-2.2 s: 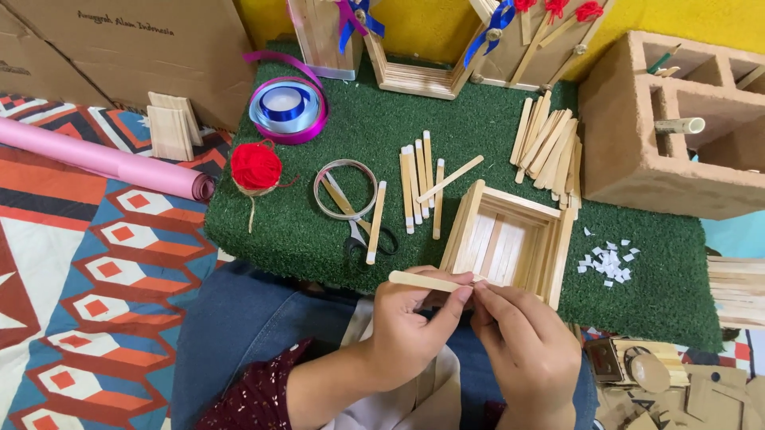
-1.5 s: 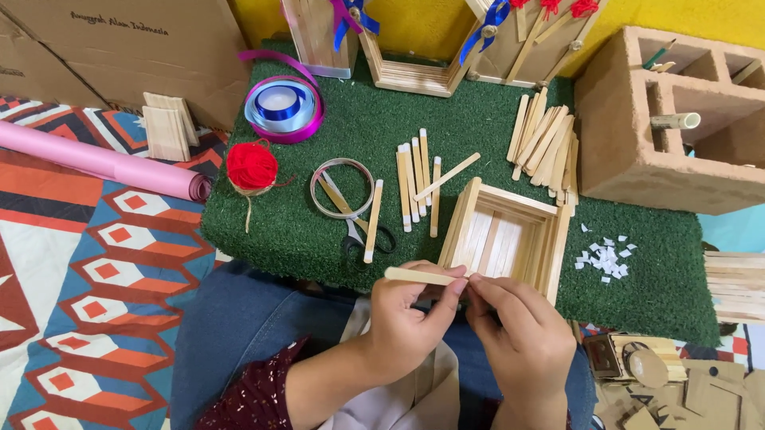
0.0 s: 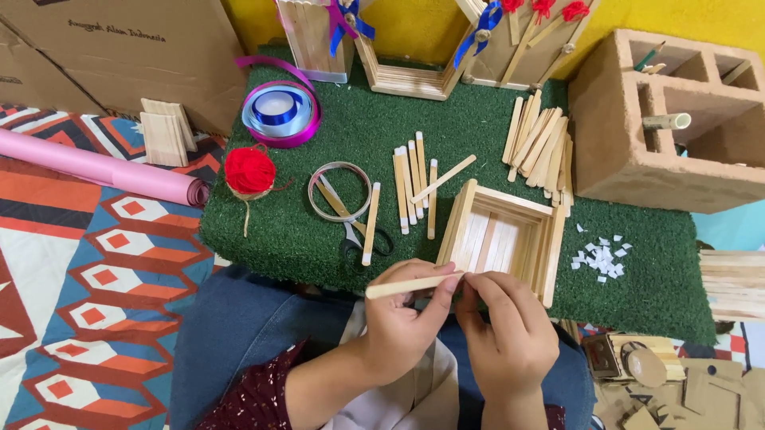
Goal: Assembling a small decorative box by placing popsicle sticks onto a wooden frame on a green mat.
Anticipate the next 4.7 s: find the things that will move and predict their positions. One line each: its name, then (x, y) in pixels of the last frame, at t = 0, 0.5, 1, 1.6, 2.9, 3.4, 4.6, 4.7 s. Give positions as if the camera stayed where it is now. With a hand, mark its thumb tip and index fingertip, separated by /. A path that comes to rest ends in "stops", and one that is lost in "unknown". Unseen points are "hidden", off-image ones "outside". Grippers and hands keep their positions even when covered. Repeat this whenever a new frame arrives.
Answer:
wooden popsicle stick with taped ends: (415, 284) (428, 310) (422, 280) (440, 286) (494, 292) stops
left hand: (454, 284)/(455, 271) (462, 299)/(461, 291) (456, 292)/(458, 278) (432, 269)/(458, 244) (460, 279)/(477, 249) (455, 289)/(466, 269) (450, 286)/(468, 273) (450, 285)/(468, 274)
right hand: (465, 293)/(471, 278) (464, 291)/(479, 281) (550, 291)/(553, 278) (608, 277)/(614, 275) (544, 330)/(553, 318) (553, 319)/(552, 305) (550, 317)/(556, 305) (551, 319)/(558, 290)

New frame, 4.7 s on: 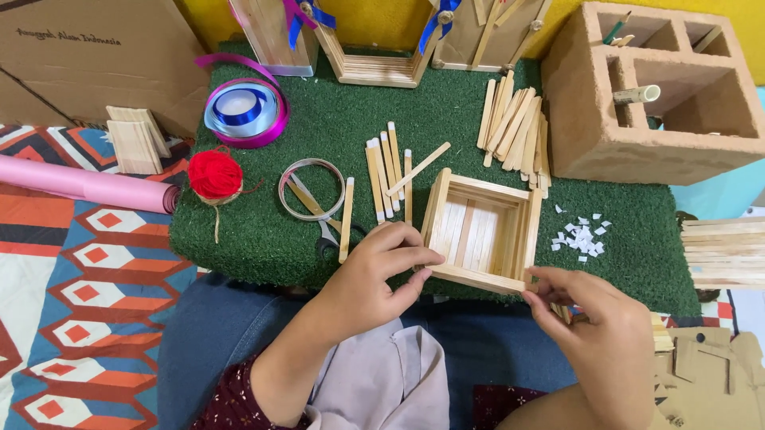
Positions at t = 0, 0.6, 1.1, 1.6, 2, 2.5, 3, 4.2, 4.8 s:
right hand: (530, 302)/(536, 272) (534, 298)/(531, 281) (534, 295)/(535, 285) (534, 291)/(536, 281) (528, 289)/(530, 279) (515, 300)/(523, 273) (515, 296)/(521, 271) (519, 298)/(516, 275) (512, 300)/(512, 276)

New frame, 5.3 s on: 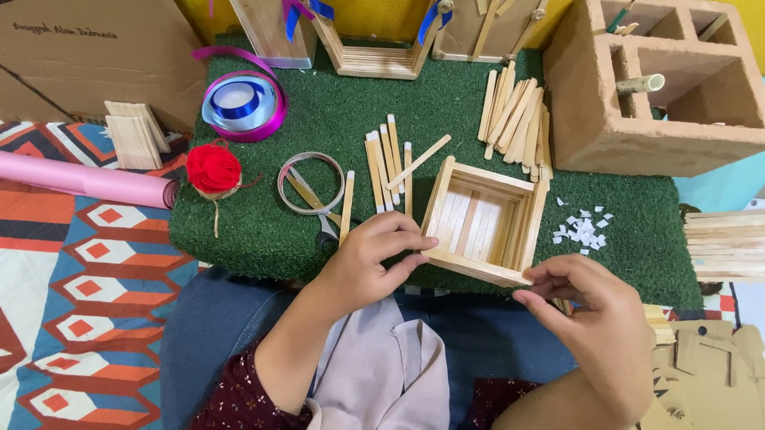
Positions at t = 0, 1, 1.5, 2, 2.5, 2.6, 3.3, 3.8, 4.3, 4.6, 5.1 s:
wooden popsicle stick with taped ends: (476, 266) (475, 261) (475, 261) (476, 260) (476, 260) (476, 260) (473, 258) (475, 259) (476, 257) (493, 265) (492, 264)
left hand: (422, 259)/(434, 245) (424, 261)/(434, 239) (423, 259)/(431, 246) (423, 262)/(433, 245) (423, 262)/(432, 246) (423, 261)/(433, 245) (423, 256)/(428, 244) (425, 260)/(436, 242) (417, 253)/(437, 243) (425, 264)/(443, 237) (439, 275)/(449, 257)
right hand: (518, 298)/(532, 278) (519, 288)/(533, 265) (523, 284)/(527, 273) (520, 285)/(528, 265) (522, 288)/(535, 263) (521, 285)/(535, 262) (521, 282)/(525, 270) (525, 279)/(529, 264) (527, 277)/(533, 266) (557, 269)/(561, 245) (553, 265)/(552, 259)

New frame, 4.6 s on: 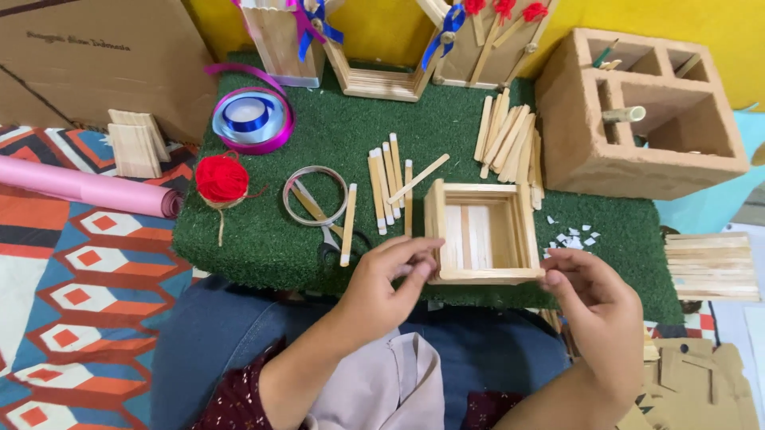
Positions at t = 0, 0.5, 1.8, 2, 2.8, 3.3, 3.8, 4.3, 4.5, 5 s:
wooden popsicle stick with white taped tips: (377, 195) (377, 195) (345, 188) (406, 233) (414, 283) (416, 309) (403, 296) (407, 301) (412, 303) (409, 288)
left hand: (426, 272)/(444, 246) (440, 282)/(449, 265) (323, 214)/(326, 190) (362, 252)/(353, 216) (431, 289)/(442, 279) (439, 303)/(440, 295) (428, 293)/(423, 292) (430, 296)/(427, 295) (435, 300)/(428, 296) (430, 290)/(437, 279)
right hand: (550, 278)/(553, 256) (546, 275)/(545, 269) (572, 260)/(578, 255) (530, 279)/(540, 263) (478, 283)/(481, 271) (459, 294)/(473, 275) (461, 291)/(473, 269) (462, 288)/(468, 273) (459, 284)/(467, 274) (469, 283)/(469, 276)

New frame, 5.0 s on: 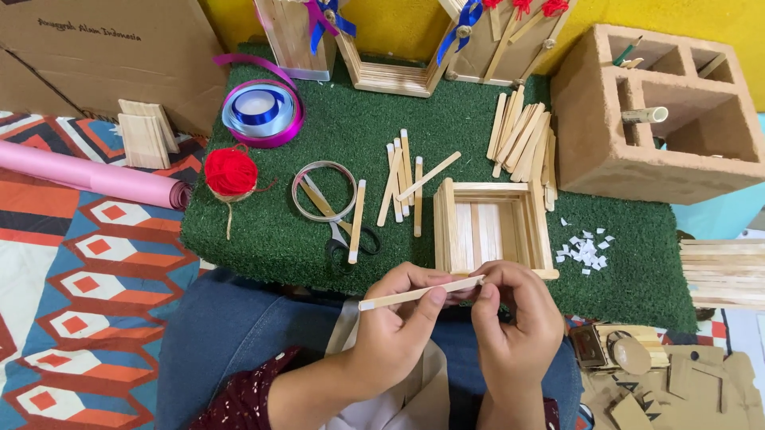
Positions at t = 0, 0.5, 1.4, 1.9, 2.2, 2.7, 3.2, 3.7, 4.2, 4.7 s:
wooden popsicle stick with white taped tips: (421, 293) (430, 312) (428, 299) (449, 342) (453, 314) (452, 300) stops
left hand: (443, 296)/(450, 285) (454, 309)/(448, 302) (441, 314)/(443, 310) (441, 356)/(442, 357) (447, 329)/(440, 325) (445, 325)/(449, 309) stops
right hand: (482, 290)/(483, 283) (479, 289)/(482, 287) (608, 270)/(611, 251) (453, 323)/(455, 305) (459, 320)/(469, 304) (456, 309)/(462, 300) (456, 312)/(462, 301) (456, 313)/(461, 299) (457, 312)/(463, 301) (455, 310)/(457, 305)

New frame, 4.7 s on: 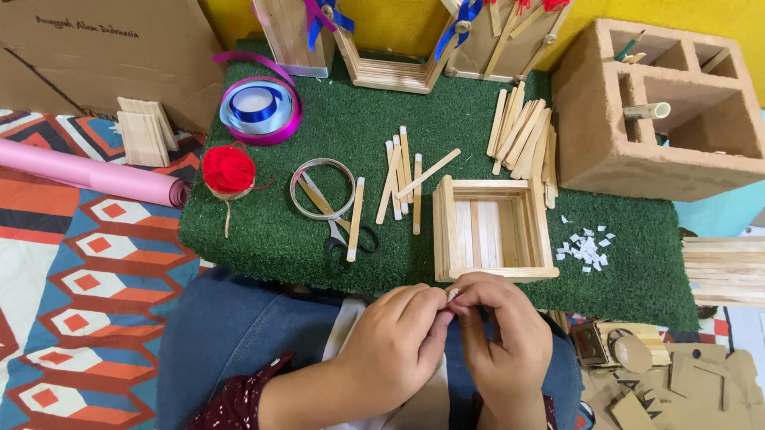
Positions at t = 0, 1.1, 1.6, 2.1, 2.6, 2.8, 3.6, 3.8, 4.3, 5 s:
wooden popsicle stick with white taped tips: (452, 297) (468, 313) (462, 305) (470, 312) (463, 304) (462, 302) (471, 301) (469, 287) (468, 263) (498, 279)
left hand: (443, 321)/(449, 308) (463, 340)/(466, 311) (452, 332)/(457, 311) (462, 340)/(468, 311) (458, 324)/(456, 318) (453, 325)/(457, 309) (457, 316)/(475, 288) (447, 308)/(470, 283) (435, 276)/(452, 259) (469, 293)/(453, 232)
right hand: (457, 307)/(459, 302) (463, 321)/(474, 311) (462, 314)/(475, 302) (464, 316)/(479, 306) (480, 322)/(485, 313) (468, 312)/(475, 298) (513, 300)/(521, 286) (551, 292)/(552, 289) (634, 268)/(637, 252) (550, 303)/(549, 284)

